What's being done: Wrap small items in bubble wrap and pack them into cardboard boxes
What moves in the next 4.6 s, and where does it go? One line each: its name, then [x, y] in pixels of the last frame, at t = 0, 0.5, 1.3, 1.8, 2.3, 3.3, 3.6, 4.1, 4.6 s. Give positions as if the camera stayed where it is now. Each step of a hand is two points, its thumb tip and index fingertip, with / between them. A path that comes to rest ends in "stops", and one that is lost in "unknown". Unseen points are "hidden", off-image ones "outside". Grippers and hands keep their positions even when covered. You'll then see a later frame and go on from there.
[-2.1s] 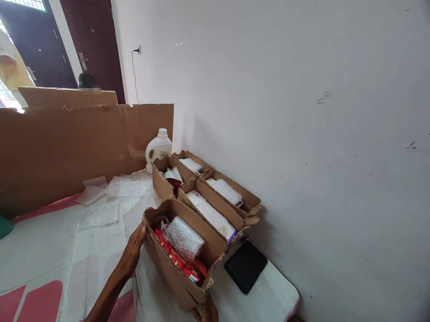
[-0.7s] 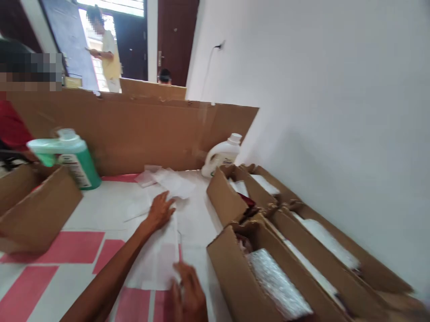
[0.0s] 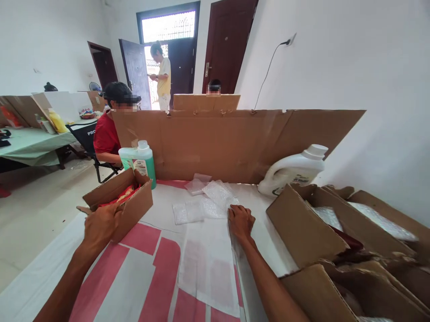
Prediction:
cardboard box with red snack packets: [121, 204] [144, 229] [224, 313] stops
clear bubble wrap sheet: [219, 195] [232, 184] outside outside outside outside outside outside outside
right hand: [231, 209]/[228, 207] [269, 197]/[259, 197] unknown

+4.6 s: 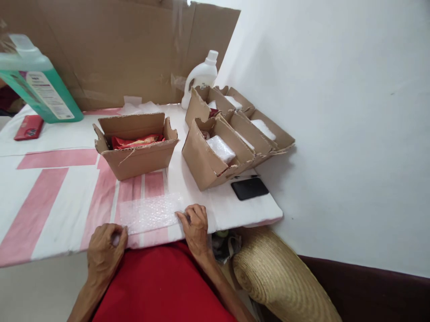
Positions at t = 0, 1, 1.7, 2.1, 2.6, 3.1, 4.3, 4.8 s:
clear bubble wrap sheet: [152, 220] [152, 215] [158, 209] [160, 204] [165, 207] [164, 208] [175, 201] [178, 199]
left hand: [126, 230]/[122, 234] [125, 235]/[141, 224] [160, 239]/[165, 226] [158, 237]/[166, 225] [154, 236]/[165, 230] [150, 239]/[163, 232] [166, 213]/[172, 209] [166, 226]/[177, 220]
right hand: [180, 211]/[182, 219] [169, 217]/[171, 214] [177, 192]/[178, 195] [174, 211]/[169, 205] [185, 196]/[185, 193] [185, 186]/[185, 189] [177, 222]/[175, 227] [187, 217]/[181, 222]

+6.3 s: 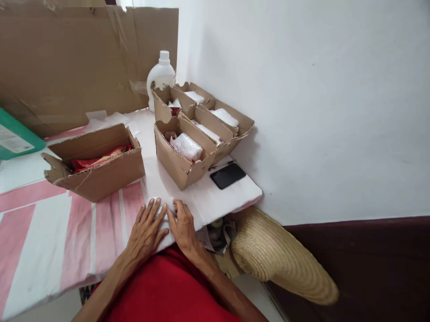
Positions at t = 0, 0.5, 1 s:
clear bubble wrap sheet: [165, 208] [163, 210] [91, 146]
left hand: [164, 227]/[167, 208] [156, 221]/[164, 207] [77, 165]/[89, 149]
right hand: [171, 210]/[170, 203] [168, 220]/[163, 207] [108, 148]/[107, 157]

